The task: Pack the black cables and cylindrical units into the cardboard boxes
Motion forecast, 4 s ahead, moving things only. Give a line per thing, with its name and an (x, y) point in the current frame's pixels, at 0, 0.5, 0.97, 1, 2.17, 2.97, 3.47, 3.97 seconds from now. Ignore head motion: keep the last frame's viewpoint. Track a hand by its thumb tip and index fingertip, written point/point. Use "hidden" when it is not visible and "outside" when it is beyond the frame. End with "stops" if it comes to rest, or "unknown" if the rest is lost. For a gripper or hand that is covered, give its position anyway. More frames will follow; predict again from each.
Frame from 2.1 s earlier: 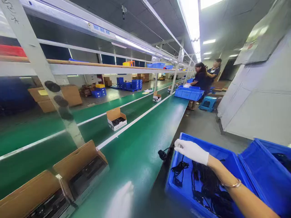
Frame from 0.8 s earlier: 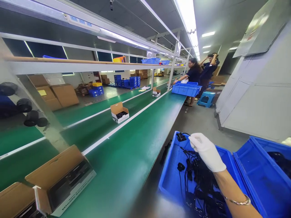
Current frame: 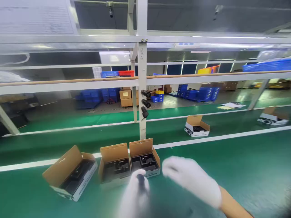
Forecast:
black cylindrical unit with cable: (141, 181) (121, 186) (127, 180) (128, 181) (137, 181) (139, 174) (140, 165) (148, 156)
left hand: (139, 177)/(146, 175) (120, 175)/(126, 183) (125, 165)/(134, 169) (125, 166)/(134, 170) (128, 178)/(129, 175) (123, 197)/(123, 184) (131, 157)/(132, 151) (149, 161)/(151, 153)
right hand: (168, 168)/(170, 173) (144, 116)/(147, 115) (129, 180)/(136, 184) (129, 183)/(133, 184) (139, 184)/(132, 177) (150, 157)/(148, 158) (139, 164)/(139, 160) (150, 155)/(147, 152)

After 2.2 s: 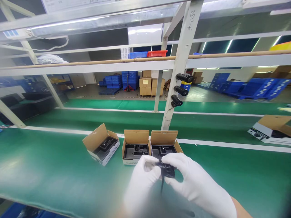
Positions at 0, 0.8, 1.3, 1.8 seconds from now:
black cylindrical unit with cable: (166, 170) (160, 163) (166, 156) (173, 149)
left hand: (158, 165)/(158, 163) (146, 178)/(144, 166) (157, 145)/(158, 140) (175, 153)/(177, 147)
right hand: (168, 174)/(161, 165) (172, 149)/(169, 150) (165, 154)/(165, 150) (175, 148)/(172, 145)

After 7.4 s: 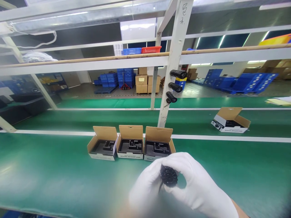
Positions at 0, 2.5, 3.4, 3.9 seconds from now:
black cylindrical unit with cable: (169, 176) (156, 162) (165, 144) (160, 151)
left hand: (165, 164)/(173, 175) (142, 182)/(147, 173) (169, 150)/(167, 146) (155, 159)/(156, 156)
right hand: (168, 181)/(159, 169) (166, 145)/(165, 147) (167, 143)/(163, 142) (166, 156)/(165, 154)

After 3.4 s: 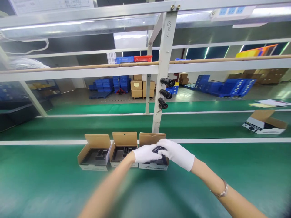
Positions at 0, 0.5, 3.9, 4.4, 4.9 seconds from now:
black cylindrical unit with cable: (158, 150) (155, 158) hidden hidden hidden
black cylindrical unit with cable: hidden hidden hidden (135, 167) (151, 175)
left hand: (162, 157)/(161, 152) (149, 166)/(151, 163) unknown
right hand: (160, 149)/(156, 148) (161, 162)/(160, 161) (165, 120)/(168, 116) (161, 117)/(162, 115) (152, 181)/(147, 179)

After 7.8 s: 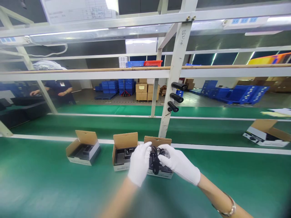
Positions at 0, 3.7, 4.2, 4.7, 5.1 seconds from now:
black cylindrical unit with cable: hidden hidden hidden outside (214, 210)

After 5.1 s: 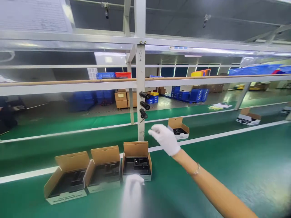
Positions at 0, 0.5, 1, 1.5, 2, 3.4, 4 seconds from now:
black cylindrical unit with cable: (182, 204) (129, 180) (136, 182) (139, 184) (143, 187) (141, 183) (150, 159)
open cardboard box with black insert: (136, 162) (136, 162) (136, 162) (136, 162) (136, 162) hidden (149, 172)
left hand: (137, 182)/(145, 182) (126, 168)/(133, 176) (134, 169)/(142, 175) (126, 177)/(135, 167) (134, 180)/(140, 177) (130, 195)/(133, 184) (152, 163)/(144, 148)
right hand: (150, 132)/(152, 132) (146, 118)/(148, 115) (136, 189)/(133, 187) (140, 187)/(131, 182) (144, 191)/(131, 180) unknown

